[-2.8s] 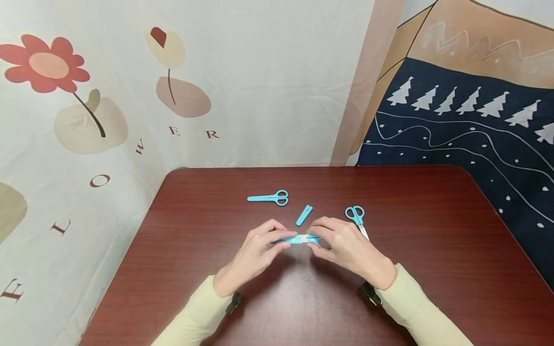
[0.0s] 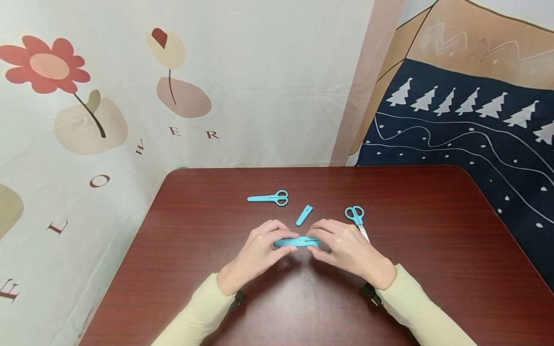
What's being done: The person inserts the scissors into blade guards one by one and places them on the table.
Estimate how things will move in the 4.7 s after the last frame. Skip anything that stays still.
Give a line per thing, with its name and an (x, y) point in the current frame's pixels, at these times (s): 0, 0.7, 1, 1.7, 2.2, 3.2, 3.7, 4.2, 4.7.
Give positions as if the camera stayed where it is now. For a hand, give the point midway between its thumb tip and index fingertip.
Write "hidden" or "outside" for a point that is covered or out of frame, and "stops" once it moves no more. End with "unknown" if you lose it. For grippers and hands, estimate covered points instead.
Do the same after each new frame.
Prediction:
blue-handled scissors: (308, 241) (306, 239) (305, 236) (281, 224) (276, 218) stops
blue blade guard: (289, 242) (290, 241) (286, 237) (267, 224) (262, 218) stops
left hand: (290, 245) (289, 243) (284, 240) (263, 227) (257, 220) (257, 221) (260, 216) (249, 219) (241, 220)
right hand: (302, 244) (298, 242) (296, 239) (320, 233) (330, 231) (342, 231) (352, 227) (365, 224) (359, 224)

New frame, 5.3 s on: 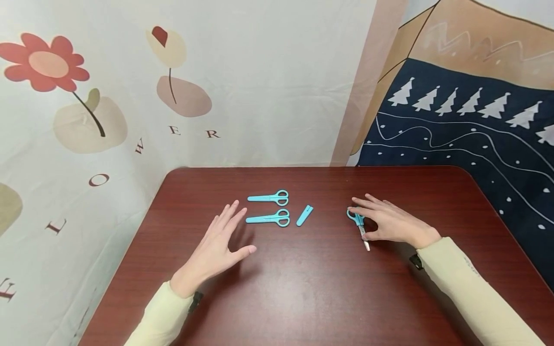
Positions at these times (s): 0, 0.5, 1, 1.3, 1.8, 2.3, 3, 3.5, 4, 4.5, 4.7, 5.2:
blue-handled scissors: (359, 222) (360, 224) (365, 230) (367, 232) (372, 228) (375, 230) (375, 230) (374, 229) (376, 230) (375, 227) (373, 226) (365, 225)
left hand: (243, 229) (245, 232) (256, 230) (268, 227) (293, 222) (304, 213) (302, 210) (301, 215) stops
right hand: (349, 225) (344, 225) (358, 234) (361, 236) (366, 232) (370, 233) (370, 234) (369, 233) (371, 233) (370, 231) (368, 230) (360, 229)

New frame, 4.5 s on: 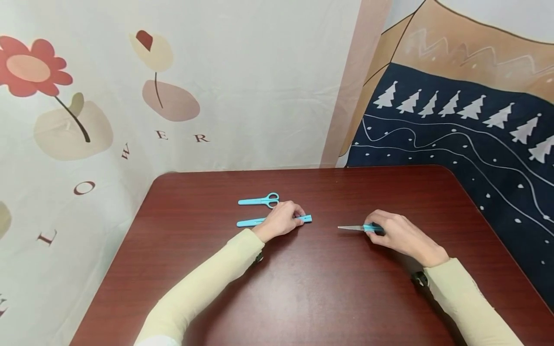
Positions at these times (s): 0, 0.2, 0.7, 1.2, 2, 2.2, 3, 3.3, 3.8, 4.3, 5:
blue-handled scissors: (365, 228) (363, 227) (356, 226) (346, 226) (335, 228) (332, 227) (323, 229) (320, 229) (315, 231) (310, 232) (309, 233)
blue blade guard: (302, 219) (302, 221) (298, 220) (289, 223) (282, 225) (278, 224) (276, 228) (276, 231) (279, 233) (283, 234) (284, 235)
left hand: (297, 220) (297, 221) (294, 222) (284, 225) (277, 228) (273, 227) (271, 231) (271, 234) (275, 236) (278, 237) (280, 237)
right hand: (360, 231) (358, 231) (351, 230) (342, 230) (330, 232) (328, 232) (318, 232) (314, 233) (310, 234) (304, 236) (303, 236)

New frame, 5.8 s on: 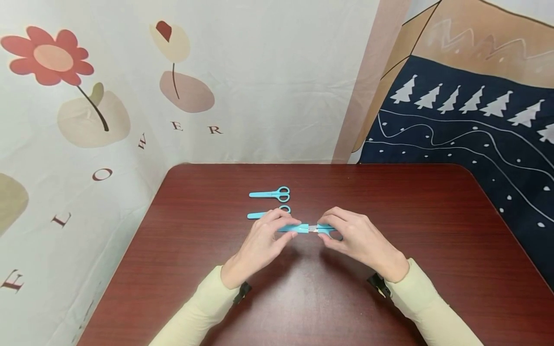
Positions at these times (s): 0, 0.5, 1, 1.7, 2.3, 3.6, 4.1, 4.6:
right hand: (313, 231) (312, 233) (311, 234) (310, 234) (308, 235) (302, 237) stops

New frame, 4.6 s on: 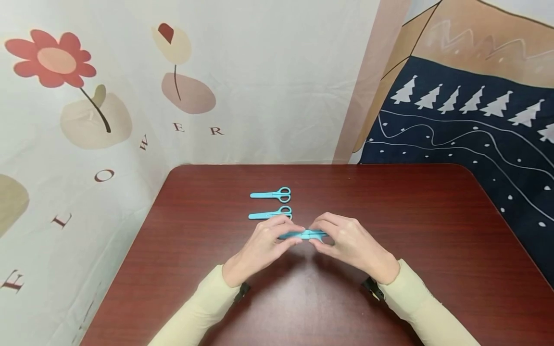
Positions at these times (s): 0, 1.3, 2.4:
blue-handled scissors: (314, 235) (297, 237) (276, 236)
blue blade guard: (297, 235) (279, 237) (260, 235)
left hand: (295, 239) (278, 241) (257, 238)
right hand: (304, 238) (295, 241) (328, 222)

